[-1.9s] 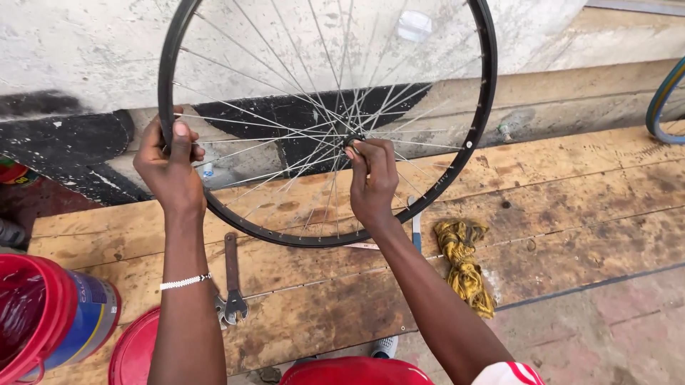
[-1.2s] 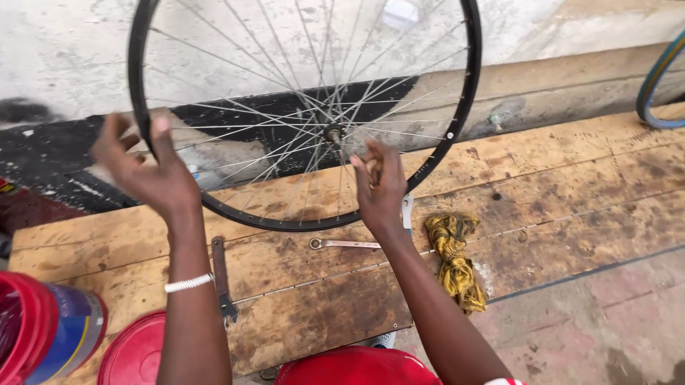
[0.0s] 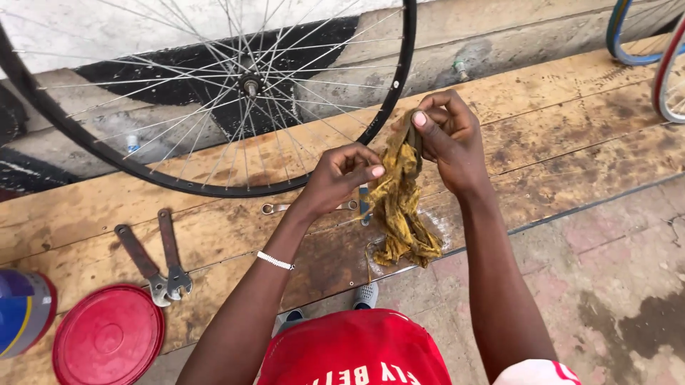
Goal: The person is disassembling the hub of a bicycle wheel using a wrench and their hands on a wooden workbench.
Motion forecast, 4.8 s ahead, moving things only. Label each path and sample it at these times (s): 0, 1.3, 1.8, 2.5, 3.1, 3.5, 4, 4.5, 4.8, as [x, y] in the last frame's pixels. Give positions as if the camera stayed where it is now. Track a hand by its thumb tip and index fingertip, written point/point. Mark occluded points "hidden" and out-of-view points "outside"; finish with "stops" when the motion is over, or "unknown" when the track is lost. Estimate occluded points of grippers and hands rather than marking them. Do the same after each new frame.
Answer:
stained yellow rag: [399, 192] [391, 173] [409, 154] [428, 169] [409, 171] [331, 222] [291, 241] [309, 235] [307, 232]
left hand: [377, 168]/[379, 165] [378, 152]/[370, 121] [367, 107]/[354, 117] [357, 156]/[354, 159] [302, 141]/[315, 144] [226, 201]/[173, 208] [178, 220]/[179, 220] [298, 211]/[296, 215] [322, 226]/[302, 207]
right hand: [418, 117]/[421, 109] [414, 173]/[429, 158] [438, 168]/[443, 151] [480, 137]/[473, 138] [502, 152]/[495, 162] [416, 223]/[397, 228] [338, 175]/[337, 175] [362, 166]/[366, 165] [390, 122]/[396, 114]

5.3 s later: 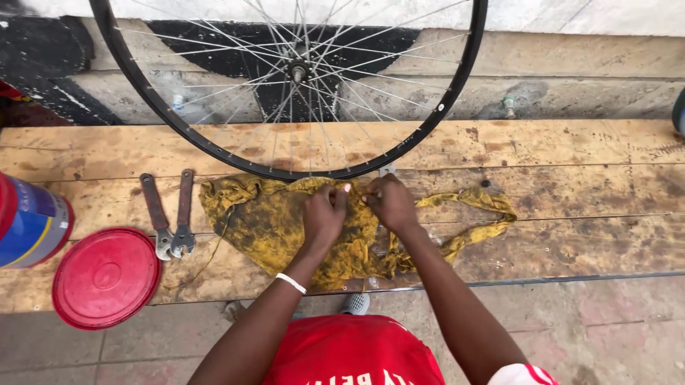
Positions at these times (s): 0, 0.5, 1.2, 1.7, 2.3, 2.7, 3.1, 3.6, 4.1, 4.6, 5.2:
black spoked bicycle wheel: [299, 71] [299, 71] [299, 71] [299, 71] [269, 81] [276, 82] [252, 109] [273, 173] [275, 196] [273, 199] [257, 197]
stained yellow rag: [300, 230] [316, 236] [307, 233] [304, 235] [260, 238] stops
silver ring wrench: hidden [344, 209] [443, 194] stops
left hand: [343, 187]/[341, 201] [304, 206]/[306, 208] [350, 180]/[340, 198] [283, 207]/[264, 190] outside/[4, 23] outside/[21, 48] outside [139, 148]/[150, 148] [232, 179]/[252, 153] [246, 201]/[251, 175] [214, 191]/[210, 179]
right hand: [364, 200]/[366, 194] [356, 217]/[354, 206] [478, 204]/[483, 202] [328, 267]/[326, 257] [278, 97]/[249, 115] [277, 90]/[263, 108] [257, 156]/[247, 160] [265, 205]/[268, 208] [281, 214]/[278, 210] [271, 214]/[275, 208] [274, 211]/[274, 204]

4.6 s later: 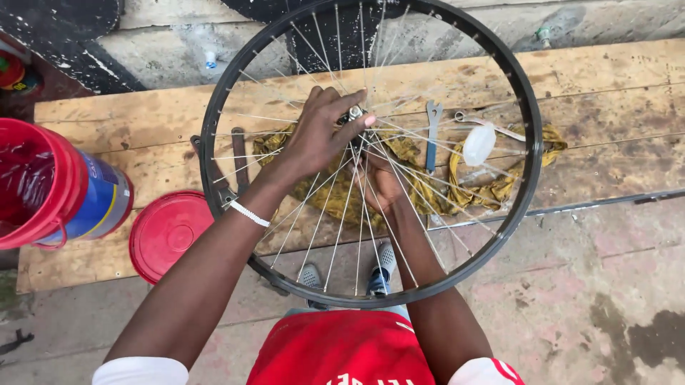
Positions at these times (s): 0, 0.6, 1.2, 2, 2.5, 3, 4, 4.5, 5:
left hand: [366, 125]/[362, 100] [359, 106]/[345, 99] [361, 118]/[349, 107] [359, 109]/[347, 94] [357, 110]/[346, 96] [362, 111]/[349, 99] [372, 102]/[360, 92] [375, 108]/[361, 98] [380, 112]/[366, 101]
right hand: [361, 150]/[362, 144] [364, 146]/[364, 139] [355, 143]/[351, 134] [357, 131]/[346, 140] [367, 121]/[357, 118] [368, 136]/[365, 125] [368, 142]/[363, 139] [365, 144]/[364, 140] [369, 149]/[366, 143]

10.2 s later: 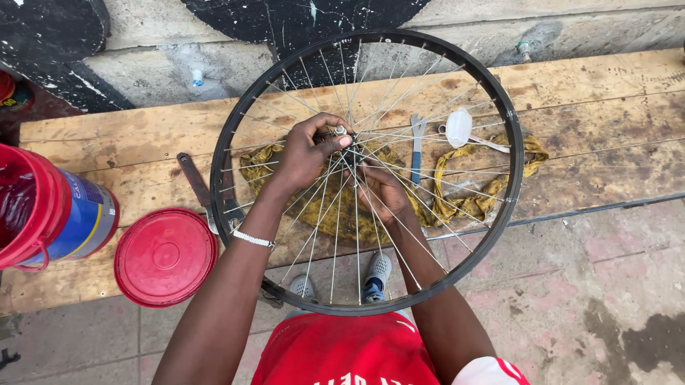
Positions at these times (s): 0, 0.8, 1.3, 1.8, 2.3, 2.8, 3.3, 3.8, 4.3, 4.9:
right hand: [361, 164]/[357, 154] [365, 164]/[362, 154] [363, 155]/[356, 158] [367, 156]/[355, 158] [365, 168]/[361, 158] [359, 165]/[356, 156] [361, 158]/[354, 155] [353, 164]/[348, 166] [353, 164]/[352, 155] [362, 151]/[356, 152]

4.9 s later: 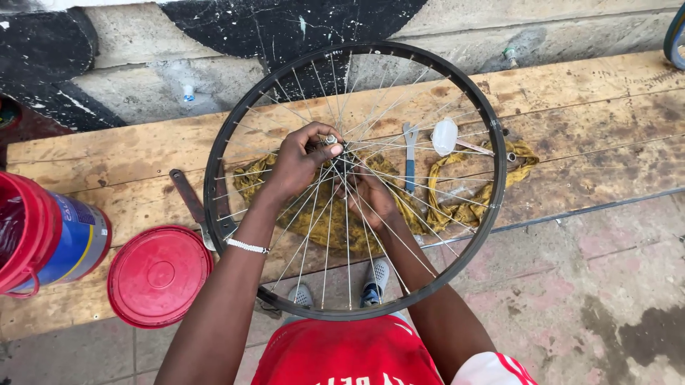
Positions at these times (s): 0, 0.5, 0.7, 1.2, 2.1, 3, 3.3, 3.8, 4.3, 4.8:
left hand: [341, 145]/[341, 134] [340, 148]/[339, 137] [340, 149]/[340, 138] [339, 151]/[339, 140] [341, 156]/[340, 145] [346, 157]/[346, 146] [345, 157]/[344, 147] [344, 158]/[343, 147] [341, 153]/[339, 142] [339, 153]/[338, 143]
right hand: [356, 164]/[350, 165] [348, 173]/[345, 174] [354, 174]/[351, 167] [353, 168]/[340, 177] [349, 176]/[344, 178] [353, 180]/[350, 175] [358, 171]/[349, 179] [347, 181]/[342, 180] [347, 177]/[342, 168] [350, 169]/[342, 169]

